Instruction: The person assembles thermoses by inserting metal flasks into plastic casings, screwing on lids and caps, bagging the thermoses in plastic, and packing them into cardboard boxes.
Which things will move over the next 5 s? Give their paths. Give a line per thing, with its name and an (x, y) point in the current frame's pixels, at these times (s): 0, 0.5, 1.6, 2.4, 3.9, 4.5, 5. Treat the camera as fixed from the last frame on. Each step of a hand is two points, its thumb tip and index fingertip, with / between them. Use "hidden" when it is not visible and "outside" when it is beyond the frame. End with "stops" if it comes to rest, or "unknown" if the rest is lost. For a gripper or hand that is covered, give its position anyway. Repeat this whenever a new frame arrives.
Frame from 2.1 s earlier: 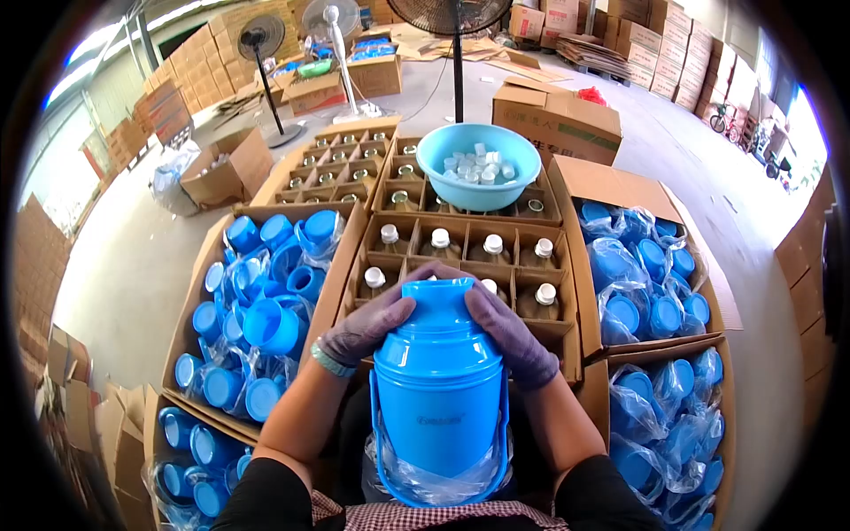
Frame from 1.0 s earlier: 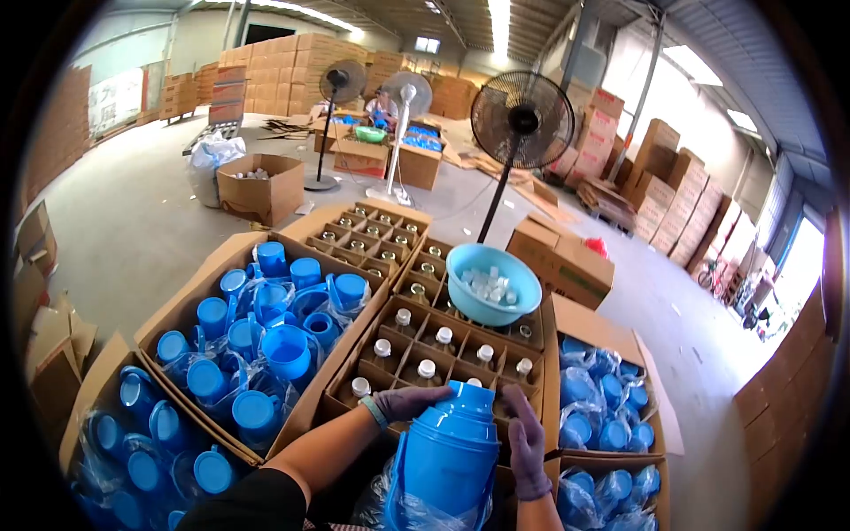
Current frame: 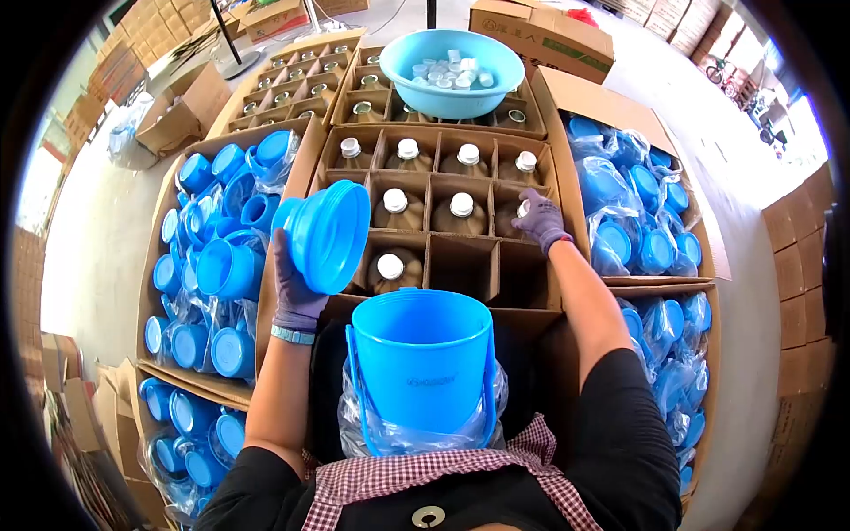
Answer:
blue thermos casing with handle and clear bag: (422, 372) (422, 372) (422, 372) (418, 403) (424, 396) (428, 392) (429, 400)
blue thermos shoulder lid: (325, 236) (309, 213) (413, 236) (409, 290) (418, 288) stops
silver flask with white stopper: (519, 216) (513, 102) (417, 317) hidden hidden hidden (420, 237)
left hand: (271, 233)/(314, 210) (256, 164)/(338, 145) (368, 189)/(427, 193) (396, 270)/(412, 243) (381, 296)/(390, 253) (366, 294)/(390, 250) (404, 337)/(369, 256)
right hand: (514, 221)/(522, 197) outside (445, 291)/(443, 285) (416, 287)/(429, 202) (434, 308)/(435, 204) (453, 291)/(435, 218) (498, 293)/(441, 214)

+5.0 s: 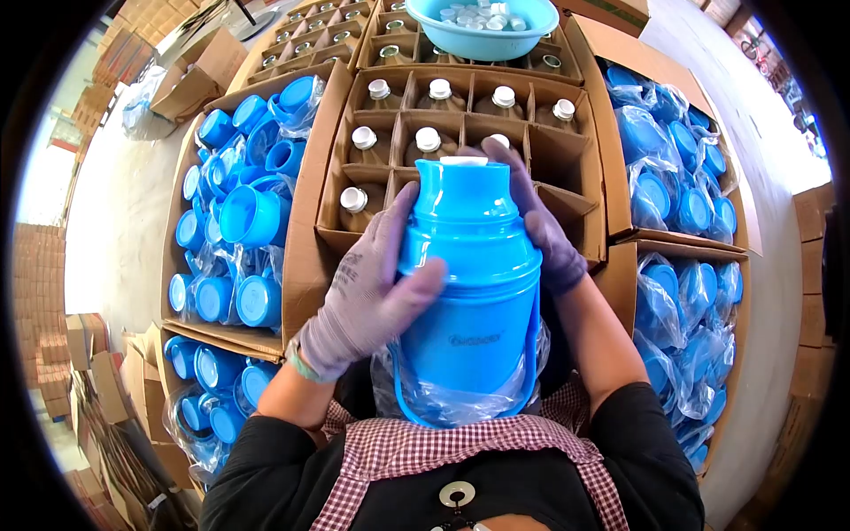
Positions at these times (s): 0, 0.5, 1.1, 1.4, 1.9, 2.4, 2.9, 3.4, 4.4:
blue thermos casing with handle and clear bag: (467, 345) (470, 383) outside outside outside outside outside outside outside
blue thermos shoulder lid: (467, 219) (481, 229) outside outside outside outside outside (546, 439) outside
silver flask with white stopper: (464, 161) (491, 149) outside outside hidden hidden hidden hidden outside
left hand: (445, 271)/(405, 185) (455, 219)/(518, 217) (352, 510)/(361, 384) outside/(358, 476) outside/(369, 509) outside/(417, 510) outside/(438, 415) outside/(435, 416) (349, 479)/(353, 398)
right hand: (551, 224)/(484, 142) (486, 340)/(497, 65) unknown

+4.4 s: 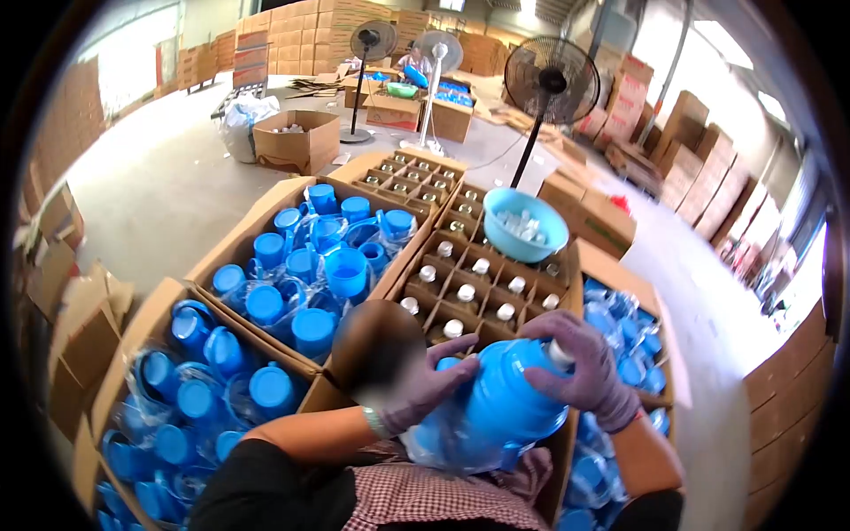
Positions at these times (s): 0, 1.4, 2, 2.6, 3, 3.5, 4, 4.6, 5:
blue thermos casing with handle and clear bag: (471, 422) (488, 364) (463, 360) (459, 377) (477, 432) (506, 439) (583, 472) outside outside
blue thermos shoulder lid: (529, 382) (354, 265) (359, 281) (397, 296) (527, 404) (564, 510) outside hidden outside
silver flask with white stopper: (560, 354) hidden hidden (365, 249) (551, 389) hidden hidden hidden hidden
left hand: (478, 361)/(479, 337) (344, 334)/(380, 315) (330, 334)/(367, 319) (338, 336)/(371, 316) (461, 407)/(479, 370) (550, 493)/(578, 481) outside (604, 527)/(619, 517) outside
right hand: (526, 377)/(532, 331) (524, 403)/(523, 393) (517, 404)/(516, 391) (554, 400)/(557, 381) (552, 449)/(568, 401) (563, 528)/(585, 488) outside/(598, 520) unknown

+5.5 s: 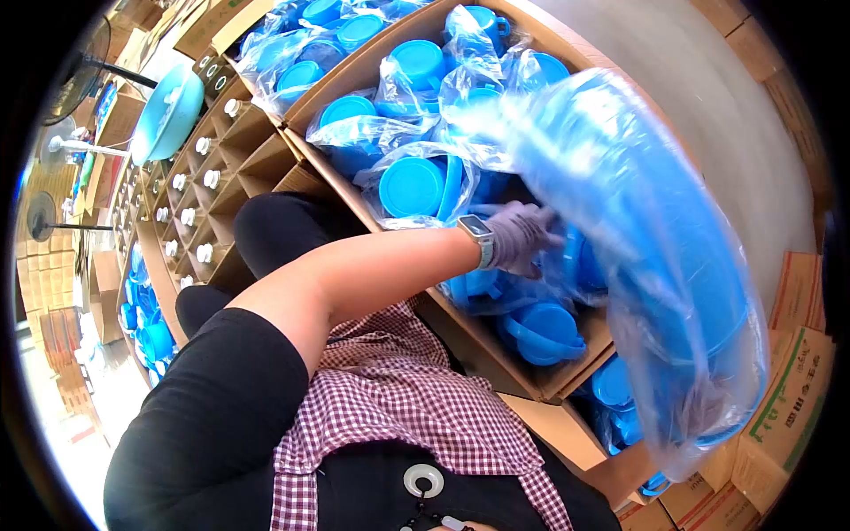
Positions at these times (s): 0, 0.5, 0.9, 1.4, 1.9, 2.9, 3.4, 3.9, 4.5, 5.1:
blue thermos casing with handle and clear bag: (631, 219) (586, 210) (560, 207) (507, 194) (511, 223) (511, 223) (511, 223) (511, 223) hidden hidden
blue thermos shoulder lid: (697, 358) (703, 226) (606, 166) (528, 166) (526, 193) (526, 193) hidden hidden hidden hidden
silver flask with white stopper: hidden hidden (632, 130) (566, 168) (521, 195) (521, 195) hidden hidden hidden hidden
blue thermos casing with handle and clear bag: (582, 271) (582, 271) (582, 271) (582, 271) (582, 271) (582, 271) (573, 258) (593, 260) outside (156, 360)
blue thermos shoulder lid: hidden hidden hidden hidden hidden hidden (592, 248) (608, 267) hidden (229, 402)
blue thermos cup cap: (588, 263) hidden hidden hidden hidden (578, 161) (548, 174) (548, 174) hidden hidden
left hand: (536, 279)/(555, 242) (538, 306)/(574, 280) (554, 318)/(586, 293) (572, 264)/(571, 294) (204, 248)/(227, 220) (220, 292)/(221, 276) (226, 290)/(228, 276) (223, 293)/(226, 277) (229, 396)/(184, 319) (140, 352)/(140, 332)
right hand: (685, 394)/(710, 380) (685, 202)/(694, 132) (626, 171)/(605, 102) (547, 208)/(532, 153) (564, 198)/(579, 158) (566, 174)/(604, 136) (551, 248)/(569, 241) (615, 259)/(609, 259) unknown

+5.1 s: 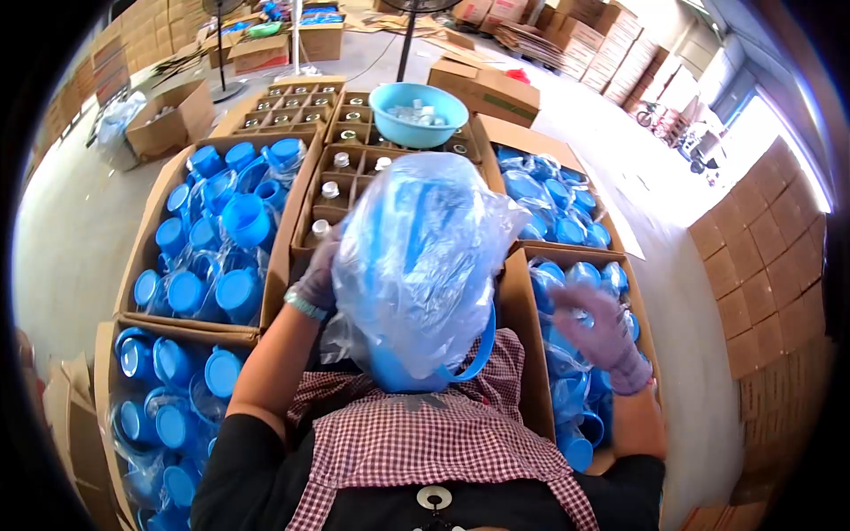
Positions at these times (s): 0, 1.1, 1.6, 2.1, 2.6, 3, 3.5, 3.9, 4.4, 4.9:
blue thermos shoulder lid: (418, 365) (435, 202) (417, 191) (416, 195) (420, 203) (416, 192) (432, 150) (299, 187) (286, 196) (340, 182)
silver flask with white stopper: (378, 199) (378, 199) (378, 199) (378, 199) (378, 199) (378, 199) (376, 199) (375, 198) (386, 188) (418, 140)
left hand: (359, 234)/(377, 225) (405, 198)/(412, 196) (403, 229)/(405, 198) (398, 246)/(428, 222) (396, 211)/(397, 186) (392, 237)/(418, 222) (431, 174)/(425, 120) (273, 186)/(297, 178) (241, 183)/(281, 163) (298, 143)/(350, 137)
right hand: (552, 324)/(555, 275) (476, 237)/(476, 208) (469, 208)/(456, 204) (457, 223)/(445, 224) (449, 239)/(441, 231) (447, 216)/(436, 215) (461, 150)/(438, 149) (376, 199)/(367, 188) (391, 158)/(392, 120) (430, 25)/(431, 21)

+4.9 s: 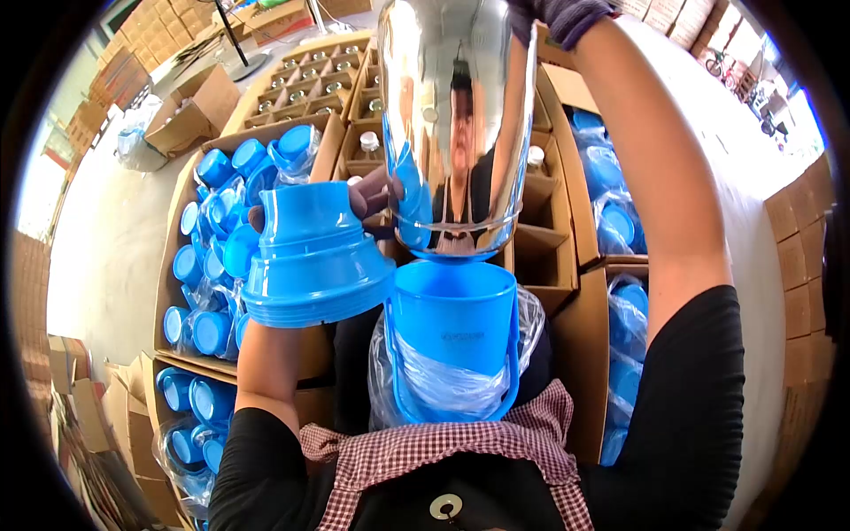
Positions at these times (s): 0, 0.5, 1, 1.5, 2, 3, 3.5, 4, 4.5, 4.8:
blue thermos casing with handle and clear bag: (452, 345) (452, 345) (452, 345) (454, 351) (459, 352) (443, 361) (450, 453) (400, 492) (420, 482) (380, 488)
blue thermos shoulder lid: (316, 259) (367, 156) (460, 241) (453, 244) (462, 245) (448, 250) (428, 430) outside (485, 517) outside
silver flask with white stopper: (456, 126) (449, 257) (451, 238) (454, 218) (457, 198) (450, 196) (408, 366) (481, 422) (550, 468) hidden
left hand: (239, 213)/(319, 175) (302, 136)/(356, 119) (423, 208)/(471, 208) (432, 232)/(452, 213) (471, 248)/(433, 213) (400, 245)/(412, 253) (360, 240)/(399, 216) outside/(435, 444) outside/(435, 414) outside/(395, 447)
right hand: outside (423, 206)/(447, 193) (479, 182)/(474, 164) (432, 239)/(449, 170) (505, 233)/(462, 186) (437, 332)/(440, 302) outside/(356, 489) outside (494, 509)/(480, 463) outside

